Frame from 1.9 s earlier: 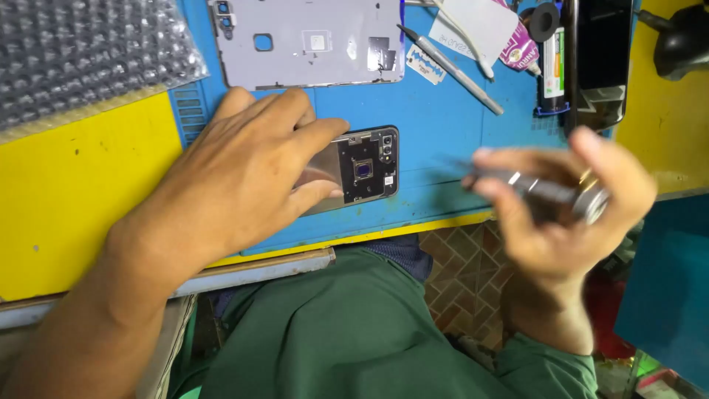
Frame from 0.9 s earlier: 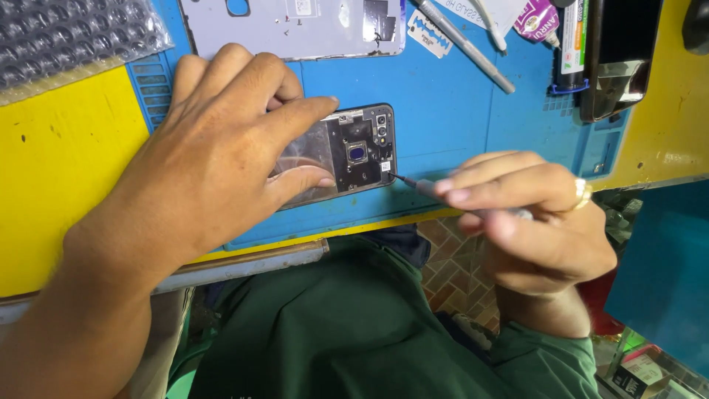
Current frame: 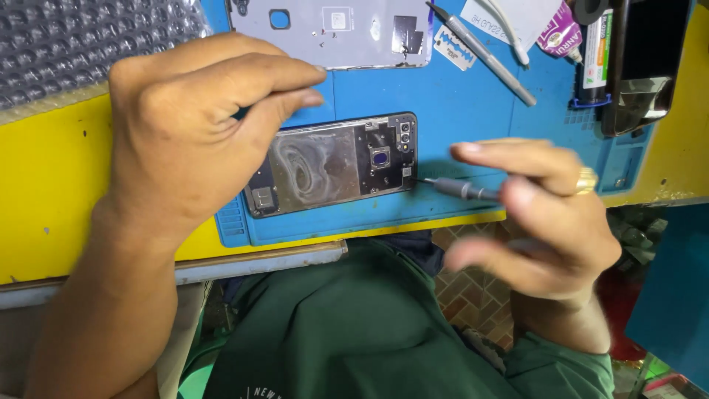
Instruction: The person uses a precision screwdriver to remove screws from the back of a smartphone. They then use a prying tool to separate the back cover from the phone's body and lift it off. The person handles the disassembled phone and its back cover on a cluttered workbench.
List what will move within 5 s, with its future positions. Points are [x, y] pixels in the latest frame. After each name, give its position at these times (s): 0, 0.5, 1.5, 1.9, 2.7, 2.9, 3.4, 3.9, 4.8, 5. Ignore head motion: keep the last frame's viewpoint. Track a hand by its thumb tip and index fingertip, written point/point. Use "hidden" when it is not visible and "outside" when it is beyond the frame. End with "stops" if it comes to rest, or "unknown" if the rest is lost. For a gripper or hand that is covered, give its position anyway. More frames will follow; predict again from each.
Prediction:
smartphone with back cover removed: [331, 164] [331, 164] [358, 144] [361, 153] [350, 172] stops
silver precision screwdriver: [474, 192] [472, 198] [470, 192] [470, 190] [473, 181] [471, 185] [475, 175] [476, 157] [465, 158] [466, 173]
left hand: [324, 83]/[311, 74] [375, 148]/[353, 146] [390, 178]/[387, 186] [397, 170]/[383, 159] [371, 131]/[357, 131] [371, 134]/[357, 135] [367, 137]/[360, 134] stops
right hand: [446, 260]/[510, 186] [448, 252]/[497, 203] [438, 215]/[495, 196] [493, 233]/[484, 216] [488, 187]/[553, 159] [482, 211]/[499, 204] [506, 171]/[532, 164] [482, 149]/[548, 126] [490, 231]/[489, 162] [478, 208]/[468, 202]

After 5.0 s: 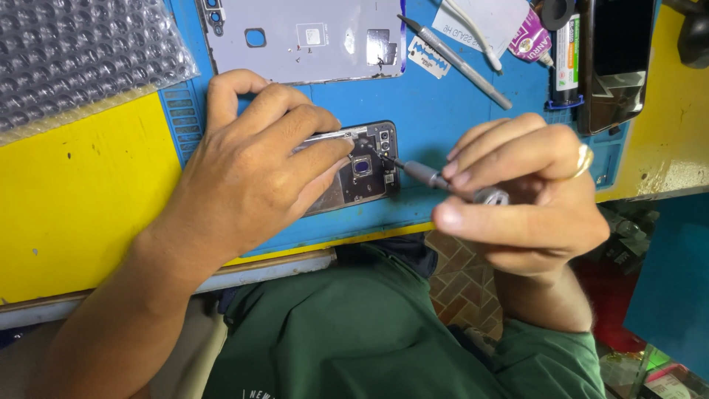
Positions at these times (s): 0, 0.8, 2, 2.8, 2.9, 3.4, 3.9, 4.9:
silver precision screwdriver: [439, 181] [429, 177] [461, 137] [446, 133] [454, 135] [452, 129] [452, 127] [420, 135]
right hand: [452, 215]/[442, 209] [421, 239]/[445, 202] [485, 125]/[521, 89] [487, 129]/[512, 100] [434, 194]/[483, 109] [439, 192]/[490, 101] [434, 161]/[485, 97] [458, 128]/[459, 116]

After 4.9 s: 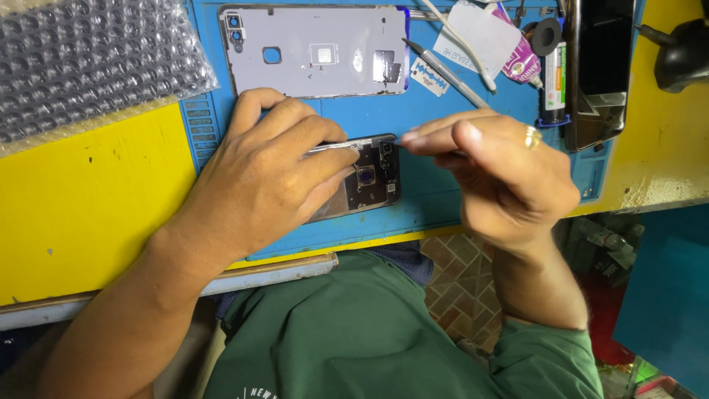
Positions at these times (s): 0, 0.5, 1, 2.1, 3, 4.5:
smartphone with back cover removed: [341, 188] [343, 189] [344, 191] [347, 188] [347, 188] [404, 165]
silver precision screwdriver: [427, 145] [456, 172] [483, 170] [422, 205] [553, 90] [667, 178]
left hand: [350, 158]/[347, 159] [352, 162]/[350, 157] [350, 164]/[350, 159] [350, 187]/[350, 161] [356, 222]/[353, 126] [351, 109]/[378, 65]
right hand: [459, 139]/[464, 128] [410, 198]/[437, 131] [428, 190]/[467, 102] [460, 149]/[478, 141] [491, 72]/[500, 30] [377, 210]/[388, 146]

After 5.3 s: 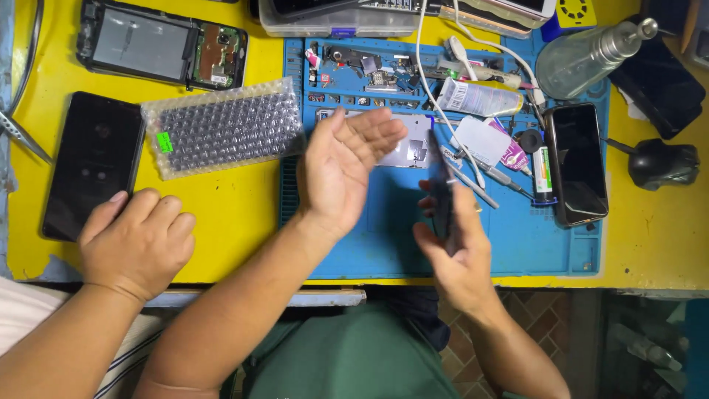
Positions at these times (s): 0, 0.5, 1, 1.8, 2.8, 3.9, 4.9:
smartphone with back cover removed: [441, 191] [481, 194] [483, 197] [483, 196] [439, 224] [480, 207] [409, 264]
left hand: [335, 111]/[387, 109] [368, 78]/[412, 98] [373, 94]/[420, 110] [354, 169]/[351, 180] [366, 130]/[387, 128] [391, 108]/[402, 108] [374, 280]/[434, 233]
right hand: [416, 229]/[435, 177] [447, 224]/[466, 184] [446, 227]/[468, 187] [445, 224]/[469, 185] [427, 260]/[413, 226] [467, 230]/[449, 195] [416, 274]/[390, 257]

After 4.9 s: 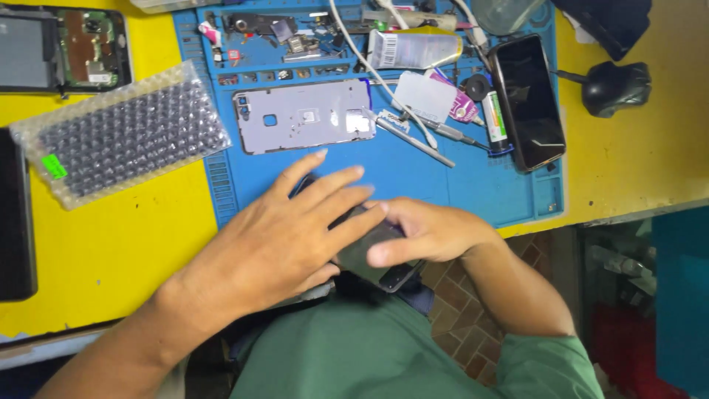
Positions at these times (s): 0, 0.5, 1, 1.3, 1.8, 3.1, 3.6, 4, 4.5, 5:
smartphone with back cover removed: [363, 246] [309, 210] [305, 210] [302, 208] [301, 210] [281, 207] [293, 209] [299, 215] stops
silver precision screwdriver: [454, 134] [443, 129] [477, 170] [387, 222] [384, 241] [387, 240] [414, 227] [404, 221] [394, 235] [374, 221]
left hand: [331, 270]/[380, 210] [305, 252]/[301, 167] [311, 253]/[299, 166] [310, 246]/[301, 175] [312, 244]/[302, 176] [350, 225]/[342, 237] [359, 217]/[353, 237] [332, 192]/[315, 190] [306, 129]/[298, 122] [304, 145]/[300, 139]
right hand: [371, 257]/[347, 241] [437, 135]/[441, 111] [455, 169]/[544, 117] [389, 233]/[415, 211] [391, 263]/[377, 236] [402, 254]/[392, 228] [436, 235]/[446, 229] [426, 223]/[440, 212] [385, 257]/[395, 257] [391, 247]/[390, 216]

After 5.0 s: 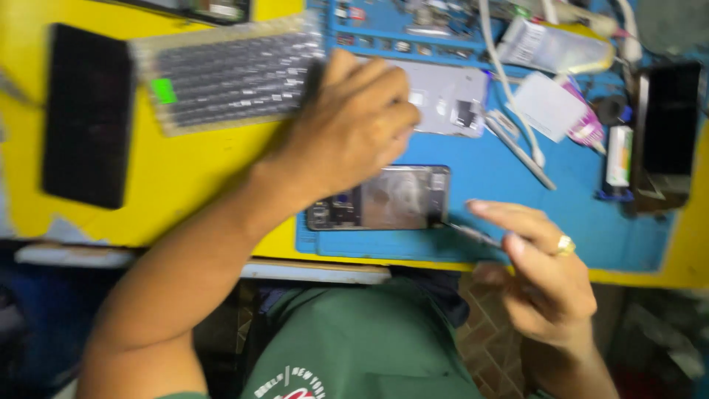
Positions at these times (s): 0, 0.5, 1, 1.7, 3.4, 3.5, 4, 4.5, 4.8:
smartphone with back cover removed: [377, 199] [377, 199] [352, 174] [374, 187] [388, 190] stops
silver precision screwdriver: [485, 238] [485, 242] [495, 240] [556, 254] hidden hidden [561, 204] [565, 203] [564, 198]
black smartphone with blank screen: hidden hidden hidden hidden hidden hidden outside [62, 104] [19, 80]
left hand: [406, 132]/[406, 125] [415, 160]/[427, 167] [447, 207]/[431, 227] [461, 224]/[444, 237] outside outside [20, 148]/outside [121, 144]/outside [84, 121]/outside
right hand: [480, 265]/[510, 239] [486, 255]/[513, 222] [486, 270]/[532, 227] [585, 263]/[642, 286] unknown

